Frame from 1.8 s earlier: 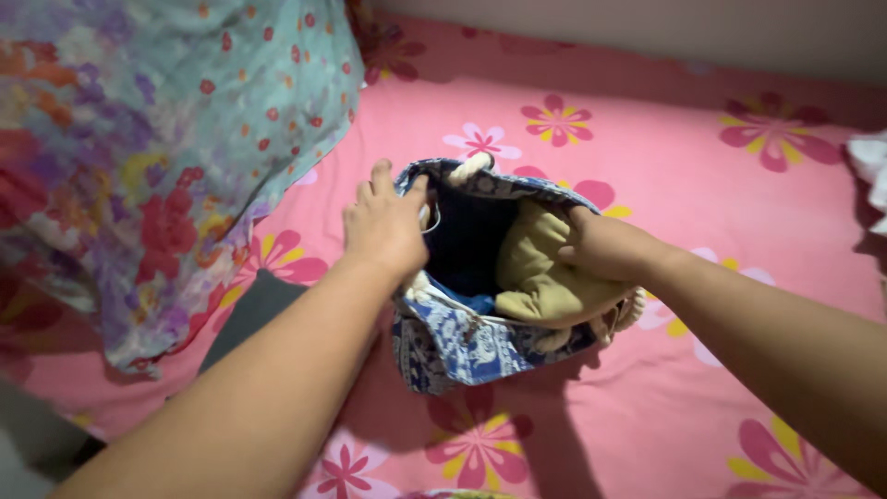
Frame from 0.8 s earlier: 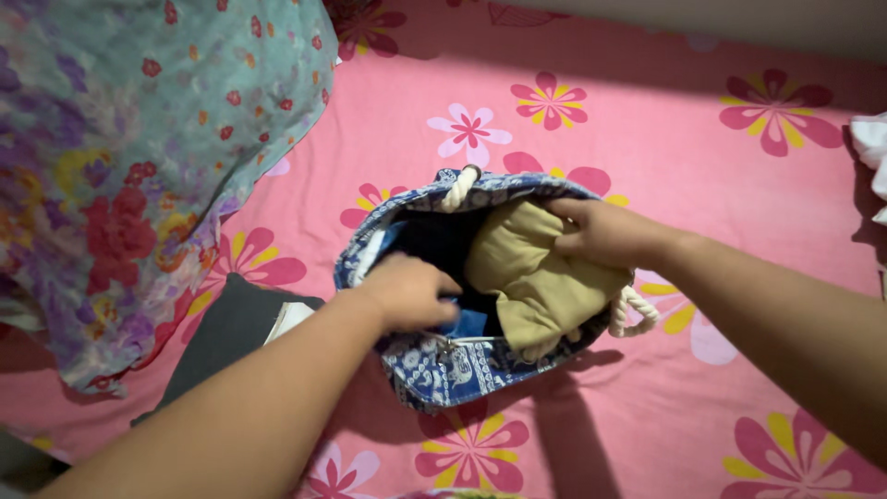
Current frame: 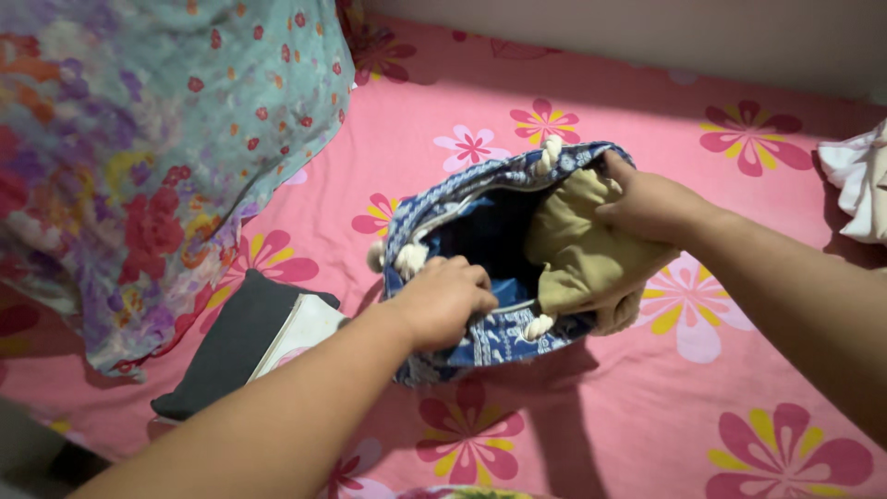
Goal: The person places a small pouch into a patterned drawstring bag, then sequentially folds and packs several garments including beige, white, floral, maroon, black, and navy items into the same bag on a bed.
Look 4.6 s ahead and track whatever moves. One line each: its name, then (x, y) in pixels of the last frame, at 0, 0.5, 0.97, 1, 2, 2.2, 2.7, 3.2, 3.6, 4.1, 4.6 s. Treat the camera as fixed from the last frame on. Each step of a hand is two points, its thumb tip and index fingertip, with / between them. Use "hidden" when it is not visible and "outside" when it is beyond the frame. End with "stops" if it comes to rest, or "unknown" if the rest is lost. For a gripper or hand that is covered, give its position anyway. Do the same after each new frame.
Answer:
blue patterned tote bag with rope handles: (492, 266) (473, 272) (540, 223) (539, 238) (543, 293) (526, 297) (527, 299) (537, 271) (536, 275) (539, 286) (530, 299)
folded khaki garment: (589, 249) (580, 272) (717, 226) (713, 243) (649, 298) (600, 295) (571, 316) (590, 247) (581, 259) (566, 303) (600, 284)
left hand: (460, 319)/(490, 316) (424, 320)/(448, 324) (453, 281)/(478, 284) (456, 286)/(480, 290) (482, 232)/(505, 181) (480, 227)/(477, 155) (461, 215)/(472, 206) (459, 214)/(486, 162) (470, 219)/(498, 180) (495, 219)/(523, 187) (517, 265)/(522, 261)
right hand: (599, 217)/(604, 157) (596, 240)/(596, 195) (746, 198)/(731, 159) (757, 215)/(734, 172) (653, 260)/(643, 213) (613, 248)/(599, 209) (593, 294)/(582, 256) (612, 214)/(585, 194) (601, 237)/(578, 208) (592, 288)/(552, 258) (627, 258)/(612, 255)

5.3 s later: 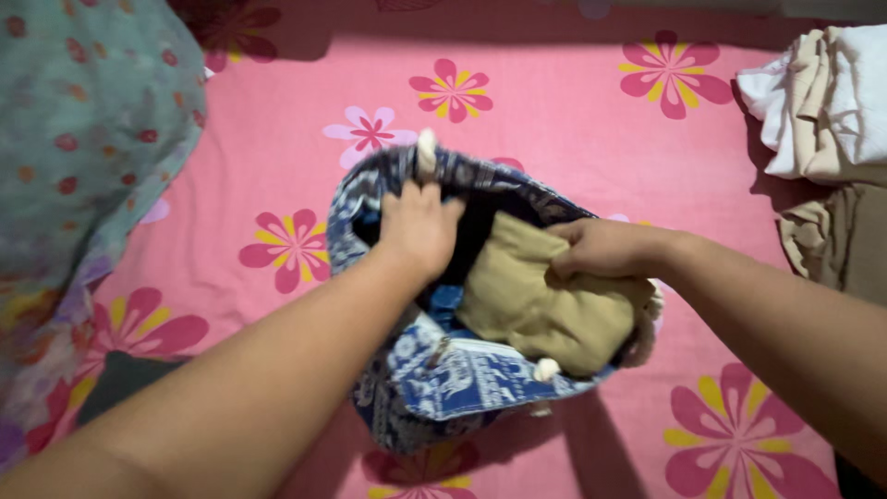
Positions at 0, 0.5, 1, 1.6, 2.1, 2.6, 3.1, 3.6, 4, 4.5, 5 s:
blue patterned tote bag with rope handles: (471, 298) (464, 276) (467, 272) (443, 277) (456, 280) (451, 272) (444, 264) (435, 277) (457, 288) (448, 289) (442, 303)
folded khaki garment: (547, 298) (510, 289) (480, 259) (460, 256) (463, 247) (453, 234) (462, 246) (460, 221) (469, 242) (454, 262) (454, 262)
left hand: (447, 221)/(450, 215) (440, 203)/(459, 167) (416, 218)/(438, 179) (396, 218)/(396, 219) (423, 331)/(413, 327) (434, 356)/(416, 361) (419, 376)/(378, 356) (369, 335)/(381, 329) (410, 397)/(362, 366) (400, 361)/(363, 355) (334, 363)/(342, 346)
right hand: (546, 281)/(536, 257) (514, 260)/(500, 252) (503, 224)/(496, 194) (491, 312)/(442, 283) (509, 269)/(463, 231) (470, 285)/(421, 261) (491, 221)/(451, 182) (435, 297)/(412, 287) (461, 324)/(426, 310) (447, 344)/(438, 333) (458, 359)/(478, 347)

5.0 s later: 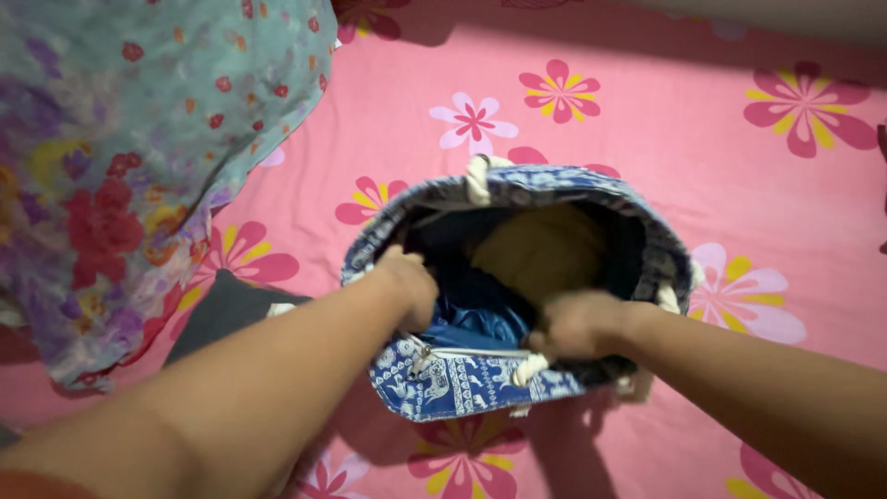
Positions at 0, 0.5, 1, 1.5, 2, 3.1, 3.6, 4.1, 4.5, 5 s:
blue patterned tote bag with rope handles: (516, 288) (534, 277) (504, 274) (503, 277) (504, 271) (474, 263) stops
left hand: (408, 318)/(415, 306) (414, 340)/(444, 312) (489, 235)/(509, 164) (493, 287)/(511, 231) (521, 310)/(532, 269) outside outside outside outside outside
right hand: (528, 343)/(547, 338) (569, 295)/(556, 268) (533, 353)/(544, 357) (594, 264)/(602, 232) (683, 322)/(663, 290) outside outside outside outside outside

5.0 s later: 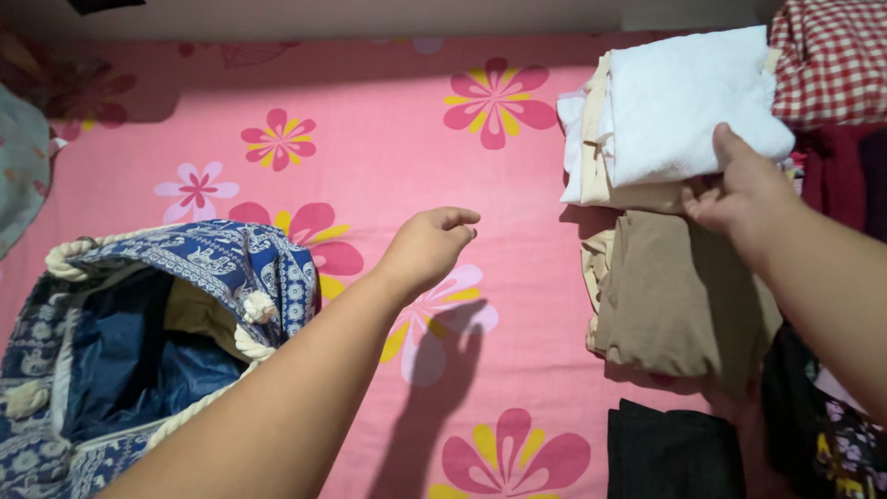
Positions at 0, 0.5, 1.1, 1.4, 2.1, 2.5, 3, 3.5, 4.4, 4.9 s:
blue patterned tote bag with rope handles: (152, 347) (152, 347) (152, 347) (152, 347) (152, 347) (152, 347) (152, 347) (198, 365) (200, 352) (206, 347)
folded white textured garment: (690, 107) (688, 138) (605, 265) (581, 304) (455, 415) (325, 411) (178, 379) (212, 365) (238, 299) (206, 309)
left hand: (470, 232)/(476, 220) (478, 239)/(484, 225) (504, 257)/(482, 249) (490, 285)/(481, 285) (341, 447)/(354, 409) (197, 415)/(243, 407) (76, 385)/(94, 363) (75, 386)/(70, 348) (37, 349)/(43, 292) (167, 325)/(178, 271)
right hand: (721, 131)/(713, 141) (747, 140)/(708, 117) (692, 259)/(623, 241) (687, 301)/(607, 271) (546, 404)/(485, 365) (359, 409)/(340, 381) (141, 389)/(170, 364) (217, 353)/(238, 352) (245, 291)/(275, 301) (242, 297)/(254, 255)

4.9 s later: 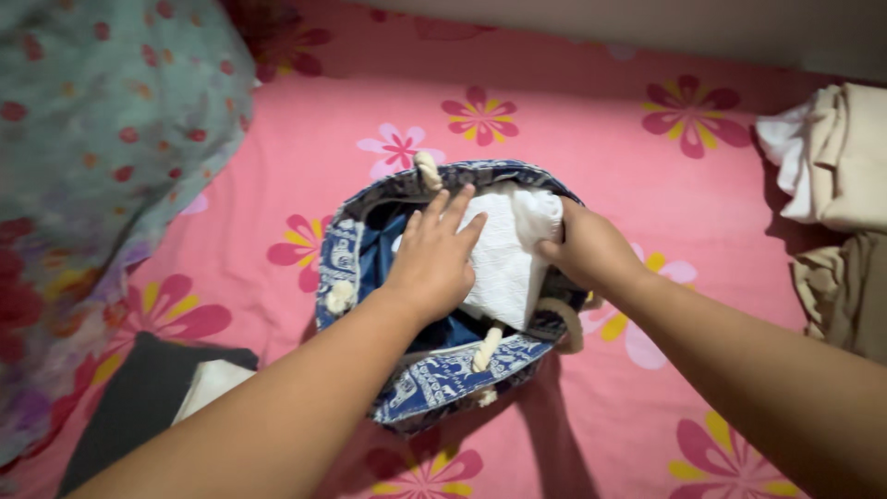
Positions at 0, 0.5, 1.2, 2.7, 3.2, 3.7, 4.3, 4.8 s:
blue patterned tote bag with rope handles: (450, 294) (431, 297) (440, 292) (411, 254) stops
folded white textured garment: (496, 252) (487, 253) (472, 247) (484, 246) stops
left hand: (464, 261)/(485, 210) (506, 271)/(514, 200) (501, 292)/(508, 241) (707, 376)/(726, 312) outside outside outside outside
right hand: (537, 246)/(547, 207) (559, 257)/(560, 212) (596, 237)/(589, 176) (853, 368)/(835, 327) outside outside outside outside

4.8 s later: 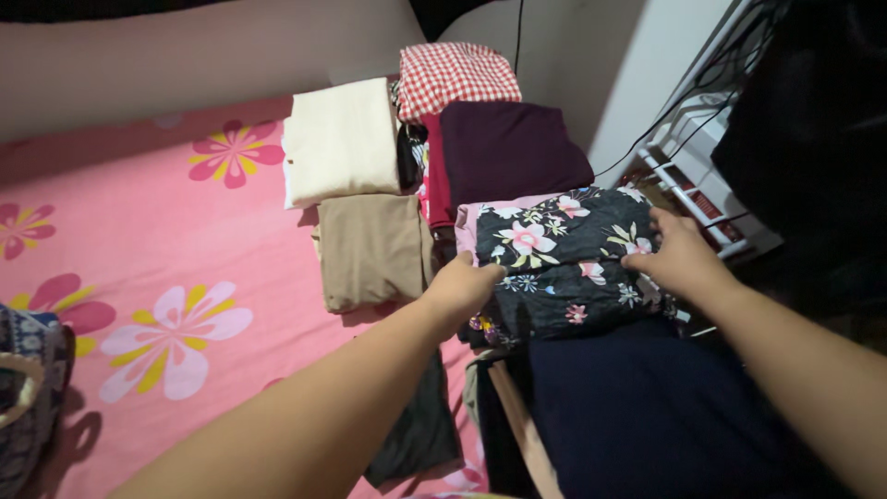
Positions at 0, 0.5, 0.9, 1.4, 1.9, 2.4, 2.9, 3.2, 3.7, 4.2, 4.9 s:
blue patterned tote bag with rope handles: (28, 395) (28, 395) (28, 395) (28, 395) (28, 395) (28, 395) (28, 395) (28, 395) (28, 395) (28, 395) (102, 427)
black floral garment: (568, 263) (576, 267) (571, 269) (531, 259) (374, 282) (86, 370) outside (37, 445) outside outside outside
left hand: (498, 272)/(481, 267) (538, 270)/(513, 289) (529, 276)/(527, 280) (458, 237)/(490, 250) (250, 276)/(317, 266) outside/(54, 317) outside outside/(4, 394) outside outside outside
right hand: (626, 264)/(656, 207) (622, 259)/(637, 240) (618, 256)/(609, 257) (581, 225)/(563, 231) (451, 234)/(429, 243) (219, 306)/(200, 307) (159, 319)/(177, 322) (106, 323)/(116, 352) (16, 396)/(39, 407) outside outside

